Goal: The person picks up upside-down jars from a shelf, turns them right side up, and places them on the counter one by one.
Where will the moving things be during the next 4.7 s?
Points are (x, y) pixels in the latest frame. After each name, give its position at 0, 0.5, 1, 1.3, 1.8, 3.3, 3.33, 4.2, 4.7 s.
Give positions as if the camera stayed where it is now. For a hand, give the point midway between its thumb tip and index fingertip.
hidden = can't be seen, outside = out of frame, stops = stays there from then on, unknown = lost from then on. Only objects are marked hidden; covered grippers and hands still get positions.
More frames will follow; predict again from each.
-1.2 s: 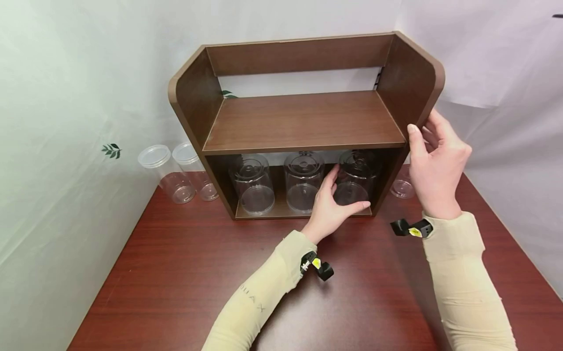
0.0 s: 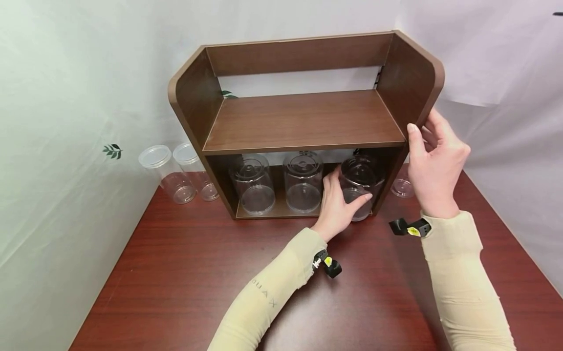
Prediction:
clear plastic jar with lid: (360, 188) (350, 199) (328, 202) (322, 202) (320, 202) (338, 210) (340, 210) (365, 223) (385, 224)
left hand: (353, 180) (340, 192) (311, 198) (301, 201) (293, 204) (240, 186) (235, 184) (180, 121) (182, 114)
right hand: (418, 110) (417, 111) (416, 112) (418, 130) (349, 207) (366, 209) (367, 209) (379, 214) (400, 213)

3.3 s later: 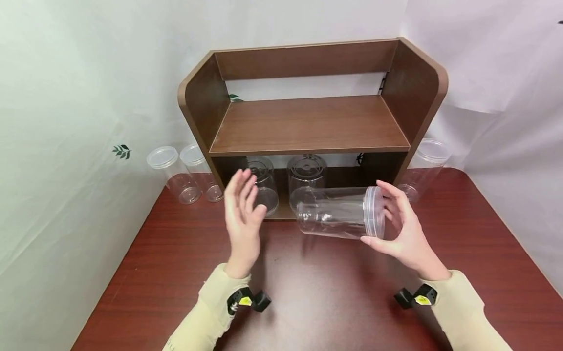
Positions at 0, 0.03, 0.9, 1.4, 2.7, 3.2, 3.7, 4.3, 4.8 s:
clear plastic jar with lid: (341, 213) (343, 213) (368, 226) (388, 228) (468, 187) (461, 177) stops
left hand: (245, 187) (240, 185) (188, 123) (191, 116) stops
right hand: (369, 213) (370, 213) (382, 218) (403, 217) (484, 174) (480, 163) (496, 154) (476, 174) (389, 204)

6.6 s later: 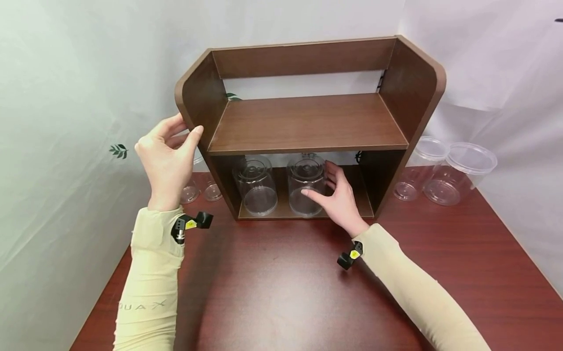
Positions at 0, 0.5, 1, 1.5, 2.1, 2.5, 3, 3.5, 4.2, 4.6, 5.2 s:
clear plastic jar with lid: (307, 185) (316, 198) (318, 199) (321, 205) (321, 212) (320, 211) (308, 209) (300, 227) (323, 221) (344, 222) (354, 225)
left hand: (188, 117) (188, 118) (178, 119) (268, 204) (292, 234) (288, 236) (272, 220) (277, 217) (316, 215) (344, 215) (348, 214)
right hand: (312, 176) (321, 189) (328, 193) (336, 203) (341, 207) (344, 206) (356, 198) (428, 156) (419, 123) stops

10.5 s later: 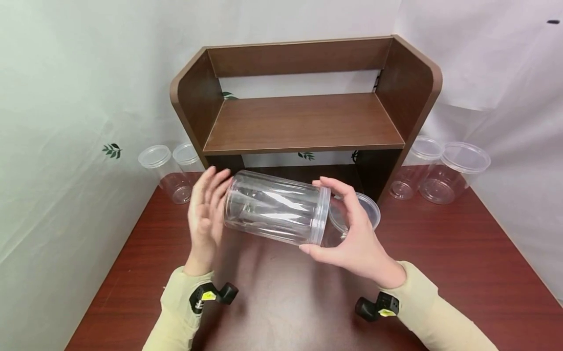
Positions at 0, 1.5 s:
clear plastic jar with lid: (277, 208) (283, 231)
left hand: (208, 192) (181, 117)
right hand: (307, 216) (268, 225)

